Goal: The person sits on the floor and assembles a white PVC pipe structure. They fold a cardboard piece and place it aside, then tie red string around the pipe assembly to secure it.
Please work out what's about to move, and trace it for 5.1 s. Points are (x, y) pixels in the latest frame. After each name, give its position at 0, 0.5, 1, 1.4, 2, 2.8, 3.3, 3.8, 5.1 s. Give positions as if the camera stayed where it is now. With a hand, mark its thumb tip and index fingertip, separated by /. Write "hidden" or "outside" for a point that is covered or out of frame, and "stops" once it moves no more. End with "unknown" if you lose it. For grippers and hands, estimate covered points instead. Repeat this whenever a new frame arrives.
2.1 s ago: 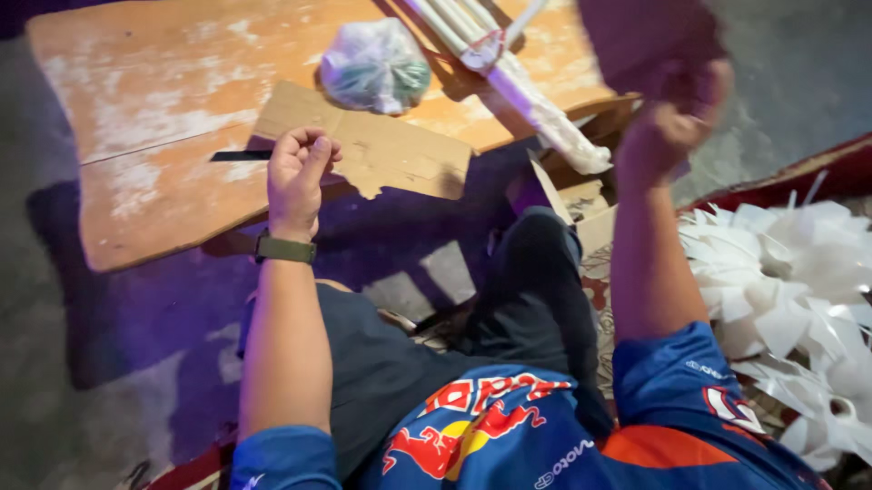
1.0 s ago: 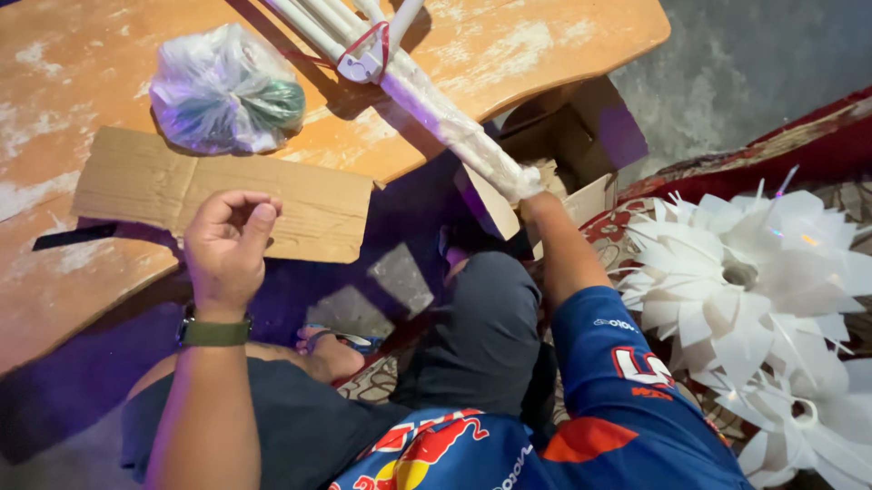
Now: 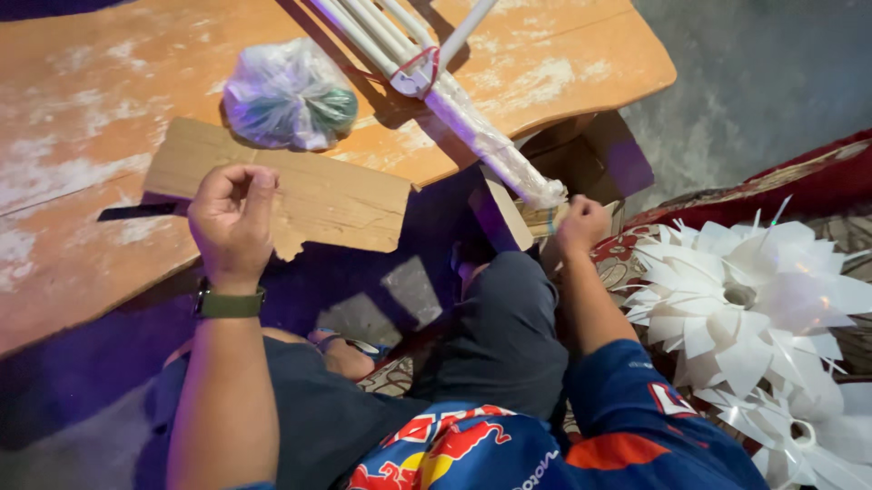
large creased cardboard sheet: (283, 188) (283, 188) (270, 167) (238, 127) (267, 154) (254, 166) (248, 186) (311, 237) (218, 261)
left hand: (266, 173)/(263, 173) (186, 170)/(199, 177) (176, 187)/(194, 195) (234, 182)/(212, 177) (252, 191)/(254, 180) (202, 194)/(201, 171) (176, 186)/(159, 165) (290, 219)/(283, 200) (168, 177)/(189, 208)
right hand: (580, 194)/(578, 204) (432, 212)/(464, 167) (339, 203)/(322, 172) (345, 143)/(342, 130) (366, 136)/(359, 141) (332, 153)/(349, 165) (346, 210)/(336, 154) (359, 193)/(347, 160) (291, 290)/(294, 286)

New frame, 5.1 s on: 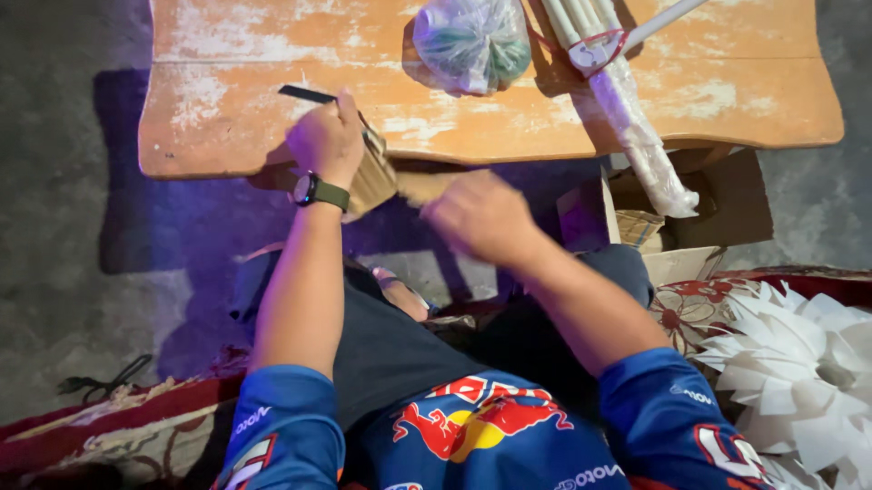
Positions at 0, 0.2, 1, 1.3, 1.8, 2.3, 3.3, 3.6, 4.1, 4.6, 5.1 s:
large creased cardboard sheet: (375, 174) (398, 137) (391, 119) (317, 116) (329, 114) (426, 132) (562, 179) (546, 169) (541, 160) (554, 157) (523, 119)
cardboard piece with lettering and a thin blue stripe: hidden hidden hidden (436, 196) (608, 58) (543, 73) (703, 218) (664, 242) hidden hidden hidden
left hand: (349, 89)/(350, 124) (374, 103)/(349, 86) (386, 103)/(377, 111) (292, 75)/(292, 84) (213, 81)/(228, 81) (399, 118)/(400, 105) (556, 170)/(545, 163) (542, 165)/(531, 163) (535, 161)/(523, 158) (547, 155)/(537, 151) (511, 123)/(506, 117)
right hand: (435, 219)/(441, 216) (484, 138)/(495, 140) (460, 209)/(468, 204) (475, 241)/(480, 235) (668, 77)/(661, 85) (575, 113)/(579, 117) (694, 241)/(704, 224) (629, 253)/(628, 242) (631, 253)/(630, 247) (656, 225)/(658, 220) (727, 185)/(749, 147)

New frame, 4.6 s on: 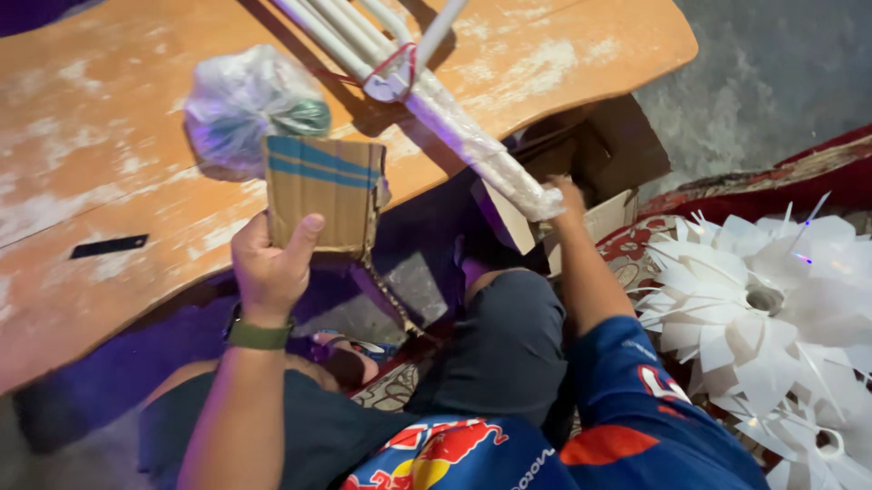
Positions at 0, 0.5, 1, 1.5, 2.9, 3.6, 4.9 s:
large creased cardboard sheet: (330, 211) (248, 202) (183, 200) (258, 252) (223, 287) (296, 316) (291, 317)
small cardboard piece with wide blue stripes: hidden hidden hidden hidden (253, 360) (417, 99) hidden
left hand: (314, 217)/(310, 210) (229, 216)/(233, 203) (173, 227)/(177, 214) (202, 246)/(194, 233) (102, 220)/(143, 242) (252, 218)/(265, 245) (236, 216)/(252, 245)
right hand: (549, 182)/(551, 174) (473, 222)/(483, 169) (269, 246)/(278, 235) (282, 268)/(306, 255) (251, 376)/(296, 361) (480, 107)/(489, 92) (605, 163)/(613, 152)

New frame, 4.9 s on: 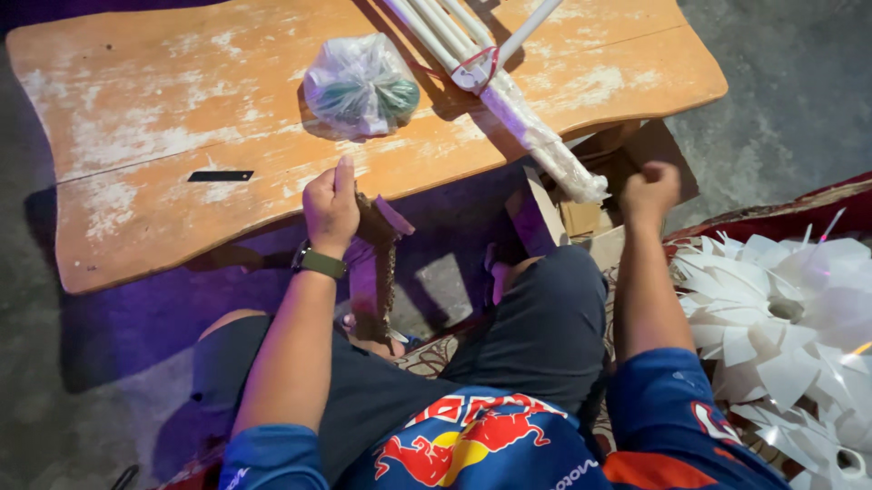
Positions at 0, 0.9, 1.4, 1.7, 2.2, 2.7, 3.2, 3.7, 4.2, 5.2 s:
large creased cardboard sheet: (373, 259) (317, 199) (382, 232) (379, 251) (391, 252) (372, 243) (351, 239) (314, 223) (392, 169) (279, 100)
left hand: (348, 160)/(350, 191) (202, 161)/(238, 175) (336, 166)/(325, 181) (351, 174)/(341, 197) (345, 169)/(344, 197) (359, 172)/(354, 197) (314, 157)/(316, 185) (196, 146)/(223, 171) (313, 155)/(327, 144) (279, 176)/(289, 178)
right hand: (642, 171)/(650, 162) (355, 230)/(344, 195) (406, 211)/(393, 199) (390, 219)/(364, 182) (361, 230)/(371, 220) (370, 245)/(376, 239) (352, 279)/(355, 274) (366, 234)/(395, 233) (478, 112)/(471, 127) (354, 262)/(345, 210)

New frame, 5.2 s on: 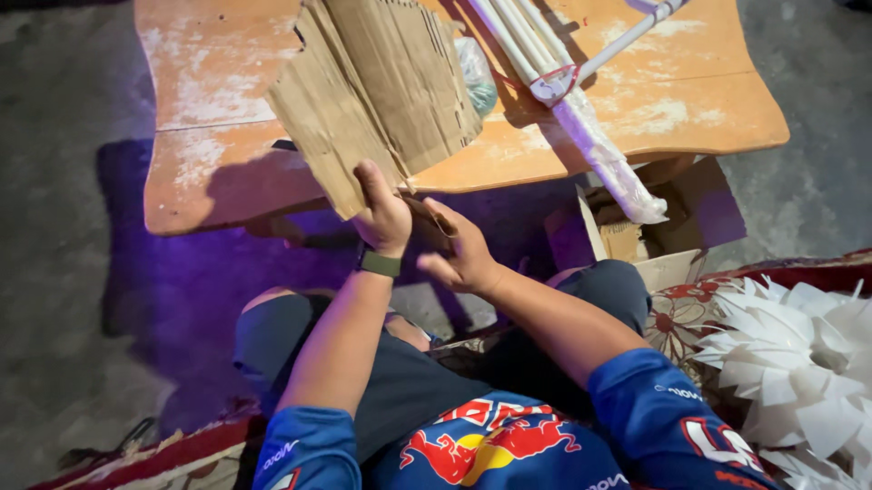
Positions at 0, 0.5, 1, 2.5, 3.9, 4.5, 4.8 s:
large creased cardboard sheet: (375, 95) (388, 98) (451, 105) (436, 232) (424, 264) (423, 246) (394, 255)
small torn cardboard scrap: (429, 222) (781, 146) (652, 240) stops
left hand: (361, 163)/(365, 167) (342, 151)/(353, 143) (400, 145)/(388, 127) (419, 154)/(398, 181) (411, 174)/(402, 197) (426, 181)/(410, 205) (382, 153)/(364, 190)
right hand: (423, 253)/(425, 204) (745, 187)/(780, 177) (687, 210)/(715, 203) (439, 205)/(458, 174) (433, 243)/(447, 232) (434, 258)/(446, 226) (416, 251)/(426, 244)

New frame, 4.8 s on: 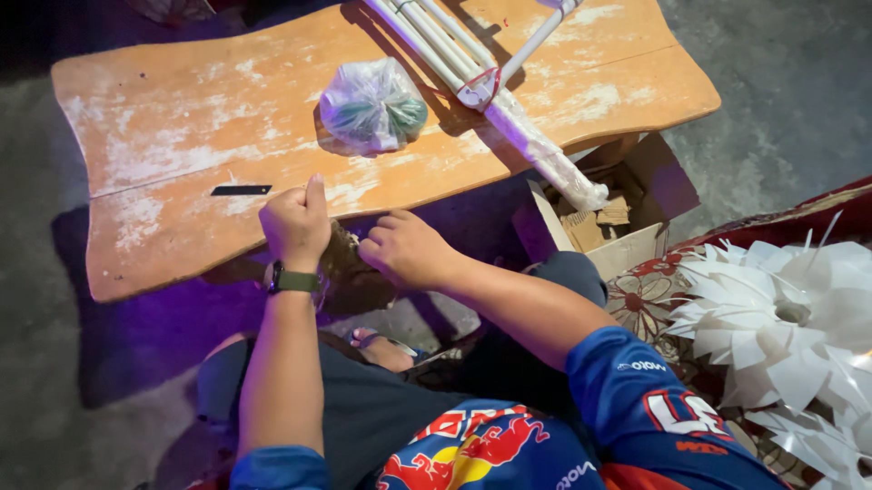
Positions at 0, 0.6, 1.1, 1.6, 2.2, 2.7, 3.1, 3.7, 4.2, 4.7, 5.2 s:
large creased cardboard sheet: (352, 272) (268, 244) (378, 283) (424, 266) (422, 251) (424, 232) (356, 207) (386, 239) (383, 265) (356, 250) (327, 251)
jagged cardboard strip: hidden (439, 187) (605, 99) (618, 187) (595, 219) (587, 221) stops
left hand: (319, 174)/(311, 213) (168, 195)/(196, 205) (344, 183)/(337, 221) (402, 173)/(386, 209) (390, 164)/(380, 203) (349, 141)/(354, 183) (245, 154)/(277, 181) (371, 180)/(354, 213) (363, 184)/(353, 220) (320, 177)/(322, 205) (256, 177)/(278, 206)
right hand: (372, 264)/(380, 256) (480, 150)/(493, 167) (652, 126)/(667, 110) (628, 182)/(644, 186) (561, 234)/(566, 228) (747, 131)/(736, 123) (422, 223)/(415, 208) (405, 258)/(399, 247) (394, 261)/(410, 253) (367, 284)/(394, 276) (401, 184)/(403, 185)

